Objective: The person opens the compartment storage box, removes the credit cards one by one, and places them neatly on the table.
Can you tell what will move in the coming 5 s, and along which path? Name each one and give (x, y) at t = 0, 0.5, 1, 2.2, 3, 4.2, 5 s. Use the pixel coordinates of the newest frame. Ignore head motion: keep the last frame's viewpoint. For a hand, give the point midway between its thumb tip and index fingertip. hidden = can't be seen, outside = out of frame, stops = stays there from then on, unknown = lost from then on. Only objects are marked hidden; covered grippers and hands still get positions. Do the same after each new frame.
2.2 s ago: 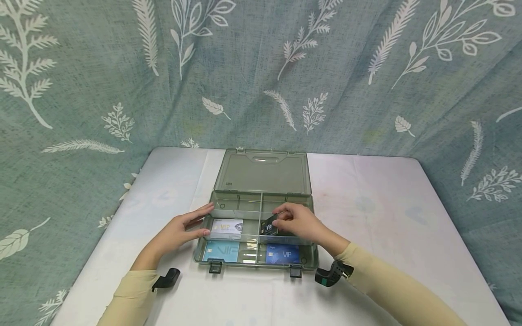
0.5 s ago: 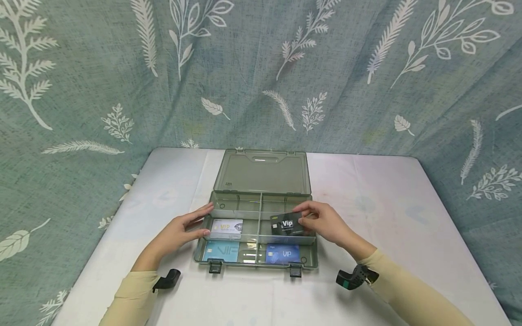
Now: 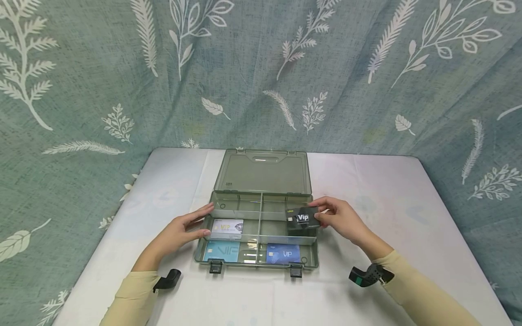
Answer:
black VIP card: (303, 218) (323, 209) (333, 204) (329, 208) stops
right hand: (302, 211) (322, 202) (333, 198) (327, 204) (328, 204) (317, 207) (296, 225)

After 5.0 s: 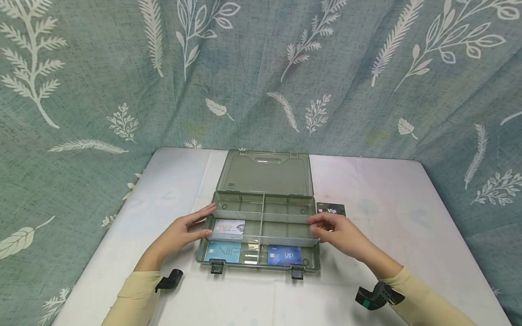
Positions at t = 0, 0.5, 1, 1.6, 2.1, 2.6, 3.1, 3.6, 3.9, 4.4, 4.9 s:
dark blue VIP card: (285, 255) (285, 255) (285, 255) (280, 255) (277, 256) (277, 255) (277, 254) (276, 253) (274, 252) stops
right hand: (299, 226) (292, 240) (289, 246) (285, 246) (283, 246) (285, 245) (286, 244) (285, 240) (283, 238) (273, 237) (265, 242)

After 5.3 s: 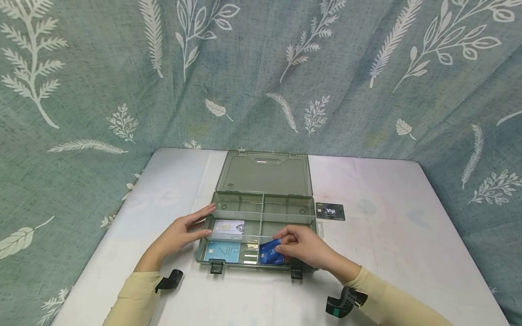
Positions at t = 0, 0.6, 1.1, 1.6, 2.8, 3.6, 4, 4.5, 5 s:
dark blue VIP card: (272, 252) (276, 252) (285, 248) (298, 239) (344, 217) (360, 213) stops
right hand: (265, 244) (272, 243) (283, 238) (297, 229) (341, 207) (359, 205) (358, 205) stops

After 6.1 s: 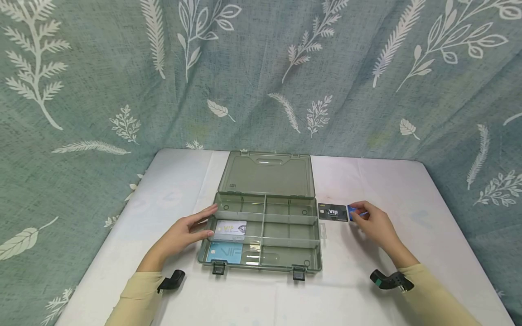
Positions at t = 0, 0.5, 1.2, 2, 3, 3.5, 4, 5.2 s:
right hand: (341, 209) (318, 216) (294, 220) (270, 220) (239, 216) (231, 219) (225, 221) (227, 214)

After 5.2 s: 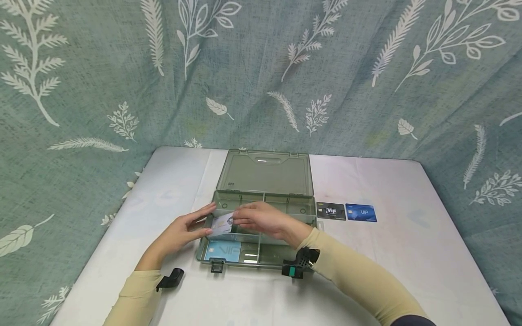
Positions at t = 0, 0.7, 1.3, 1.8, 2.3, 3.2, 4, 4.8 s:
white VIP card: (222, 225) (219, 224) (218, 224) (219, 226) (224, 224) (246, 223) (272, 223) (315, 220)
right hand: (226, 212) (217, 211) (212, 214) (214, 215) (220, 215) (244, 215) (271, 215) (313, 213)

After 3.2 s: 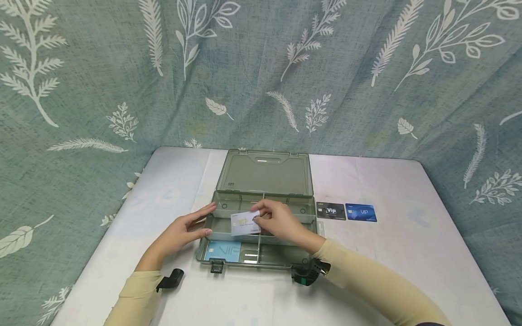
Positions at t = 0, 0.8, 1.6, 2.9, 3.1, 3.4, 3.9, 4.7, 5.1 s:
white VIP card: (245, 223) (272, 223) (315, 220) (337, 229) (335, 229) stops
right hand: (243, 215) (271, 215) (313, 213) (333, 223) (332, 224) (331, 225) (332, 226) (333, 225) (330, 223)

